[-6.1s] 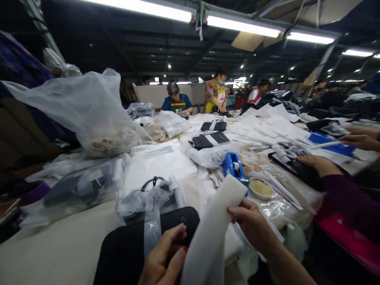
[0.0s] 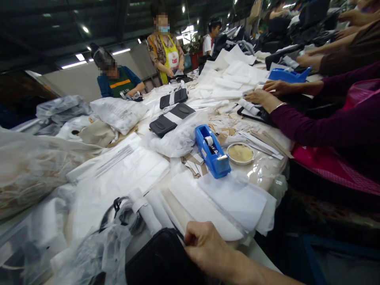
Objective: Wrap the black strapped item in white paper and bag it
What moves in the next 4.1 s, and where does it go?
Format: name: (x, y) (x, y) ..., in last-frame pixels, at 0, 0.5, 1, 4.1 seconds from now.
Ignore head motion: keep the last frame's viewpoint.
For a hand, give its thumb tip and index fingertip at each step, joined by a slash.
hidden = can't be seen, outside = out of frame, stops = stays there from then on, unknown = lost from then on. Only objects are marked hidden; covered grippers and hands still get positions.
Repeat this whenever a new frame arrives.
black handbag with plastic-wrapped straps: (148, 257) (153, 256) (153, 266) (106, 273)
white foam paper strip: (165, 222) (160, 211) (160, 211) hidden
right hand: (187, 248)/(187, 249) (181, 255)/(185, 256) (183, 249)/(188, 252) outside

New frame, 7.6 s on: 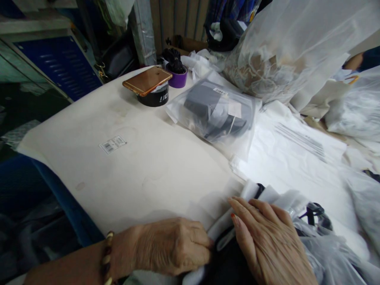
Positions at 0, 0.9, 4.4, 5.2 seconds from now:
black handbag with plastic-wrapped straps: (267, 257) (276, 262) outside outside
translucent packaging bag with printed text: (291, 158) (291, 158) (294, 154) (308, 153)
right hand: (240, 217)/(229, 206) (241, 213)/(227, 212) (342, 207)/(332, 207) (365, 209)/(341, 206)

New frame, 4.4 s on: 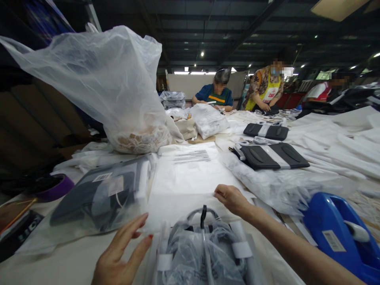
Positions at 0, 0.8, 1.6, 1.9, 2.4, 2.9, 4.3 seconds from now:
translucent packaging bag with printed text: (190, 174) (193, 171) (194, 180) (195, 180) (193, 181) (191, 181) (196, 193)
right hand: (216, 195)/(215, 198) (215, 191)/(213, 196) (250, 199)/(242, 202) (248, 193)/(245, 192) (240, 189)/(246, 190) (237, 206)/(244, 218) (265, 250)/(252, 233)

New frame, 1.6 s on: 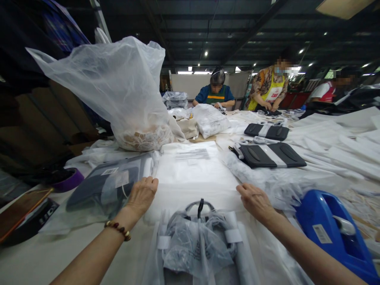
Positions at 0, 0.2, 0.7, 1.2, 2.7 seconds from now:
translucent packaging bag with printed text: (193, 176) (194, 176) (191, 177) (189, 176) (194, 187)
left hand: (150, 186)/(157, 189) (150, 182)/(153, 183) (156, 182)/(149, 183) (154, 205)/(156, 205) unknown
right hand: (244, 194)/(238, 197) (243, 189)/(240, 188) (235, 183)/(241, 185) (231, 199)/(238, 211) (255, 238)/(244, 224)

